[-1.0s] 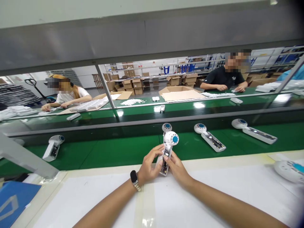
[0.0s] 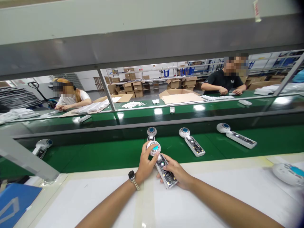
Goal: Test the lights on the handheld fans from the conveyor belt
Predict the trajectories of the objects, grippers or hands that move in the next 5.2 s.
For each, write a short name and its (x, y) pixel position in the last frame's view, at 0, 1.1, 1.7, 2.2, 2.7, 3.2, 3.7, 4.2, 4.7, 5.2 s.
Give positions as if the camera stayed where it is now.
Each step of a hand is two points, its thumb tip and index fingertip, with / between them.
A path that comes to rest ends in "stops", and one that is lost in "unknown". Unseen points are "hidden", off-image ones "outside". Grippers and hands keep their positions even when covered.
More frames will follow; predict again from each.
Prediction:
white handheld fan with open handle: (162, 165) (162, 164) (163, 164) (163, 164) (163, 160) (158, 143) stops
white handheld fan with open handle: (192, 142) (192, 142) (192, 142) (192, 142) (147, 143) (141, 142) (137, 145) (150, 152) (154, 154) (156, 153)
white handheld fan with open handle: (237, 136) (237, 136) (237, 136) (237, 136) (237, 136) (237, 136) (172, 140) (174, 148) (170, 152) (169, 153)
left hand: (157, 152)/(158, 145) (157, 152)/(158, 145) (157, 152)/(158, 144) (157, 152)/(158, 144) (147, 146)/(143, 138) (147, 150)/(138, 140) (146, 145)/(143, 144) (163, 159)/(154, 145) (162, 157)/(158, 148) (159, 158)/(157, 150)
right hand: (162, 167)/(158, 155) (162, 168)/(157, 156) (162, 171)/(158, 155) (162, 171)/(157, 155) (164, 169)/(161, 149) (174, 144)/(173, 143) (175, 148)/(178, 148) (170, 150)/(172, 150) (170, 151)/(171, 151) (168, 156)/(167, 149)

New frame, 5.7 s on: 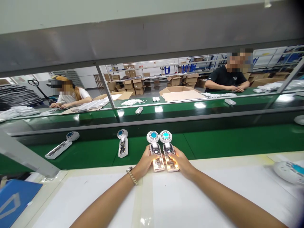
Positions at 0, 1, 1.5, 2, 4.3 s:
white handheld fan with open handle: (156, 151) (155, 151) (155, 151) (155, 151) (107, 143)
white handheld fan with open handle: (169, 151) (168, 151) (167, 151) (168, 151) (139, 143)

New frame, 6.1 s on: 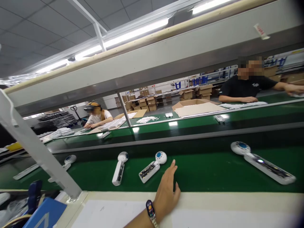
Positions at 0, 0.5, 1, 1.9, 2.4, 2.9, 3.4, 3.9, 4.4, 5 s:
white handheld fan with open handle: (261, 163) (261, 163) (215, 168) (171, 188) (173, 186) (173, 186) (175, 186) (177, 186) (176, 175) (174, 159)
left hand: (175, 185)/(177, 167) (177, 184)/(179, 171) (179, 185)/(180, 170) (170, 173)/(173, 162) (170, 173)/(173, 162) (169, 173)/(172, 161) (168, 173)/(172, 161) (168, 174)/(173, 161) (170, 175)/(167, 158) (170, 174)/(170, 163)

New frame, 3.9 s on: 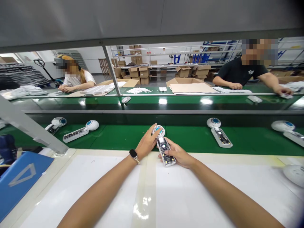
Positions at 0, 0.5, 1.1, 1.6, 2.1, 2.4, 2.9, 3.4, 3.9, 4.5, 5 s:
white handheld fan with open handle: (164, 146) (165, 138) (78, 123) stops
white handheld fan with open handle: (219, 132) (219, 132) (219, 132) (190, 127) (165, 145) (162, 146) (162, 147) (162, 145) (164, 145) stops
left hand: (156, 138)/(162, 129) (156, 140)/(156, 126) (157, 139)/(159, 130) (157, 138)/(159, 128) stops
right hand: (165, 152)/(161, 139) (166, 150)/(166, 132) (186, 133)/(188, 125) (184, 135)/(188, 133) (164, 151)/(163, 141) (163, 148)/(160, 144) (162, 150)/(159, 145) (164, 148)/(161, 143) stops

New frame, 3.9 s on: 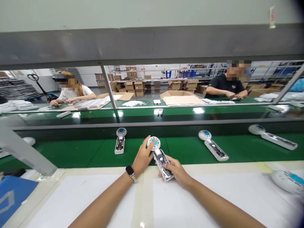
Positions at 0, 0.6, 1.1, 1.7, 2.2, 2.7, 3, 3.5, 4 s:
white handheld fan with open handle: (161, 159) (161, 158) (162, 158) (163, 157) (191, 137) (177, 140) (175, 141) (133, 142) (133, 142)
white handheld fan with open handle: (213, 145) (213, 145) (213, 145) (213, 145) (213, 145) (213, 145) (164, 147) (155, 145) (173, 150)
left hand: (153, 152)/(156, 140) (153, 152)/(156, 140) (153, 151)/(156, 140) (154, 151)/(152, 137) (157, 153)/(159, 145) (160, 159)/(162, 152) (163, 162)/(163, 156) (160, 158)/(158, 155) (172, 175)/(173, 159)
right hand: (162, 163)/(158, 158) (162, 163)/(158, 158) (162, 163)/(158, 157) (165, 159)/(162, 152) (188, 141)/(190, 135) (177, 147)/(179, 141) (176, 149)/(176, 143) (172, 154)/(169, 148) (168, 154)/(165, 152)

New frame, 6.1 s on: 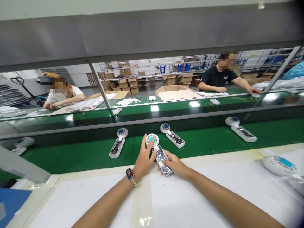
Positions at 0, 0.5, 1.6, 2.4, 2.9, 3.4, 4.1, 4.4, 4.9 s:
white handheld fan with open handle: (159, 155) (160, 155) (170, 139) (149, 149) (125, 145) stops
white handheld fan with open handle: (172, 136) (172, 136) (146, 139) (142, 141) (168, 149) (161, 157) (158, 159) stops
left hand: (155, 150)/(154, 138) (155, 150)/(154, 138) (154, 152)/(152, 144) (151, 151)/(147, 146) (168, 170)/(168, 154) (158, 157)/(154, 143) (154, 151)/(155, 139) stops
right hand: (160, 161)/(157, 152) (160, 161)/(157, 153) (168, 145)/(174, 136) (166, 155)/(165, 147) unknown

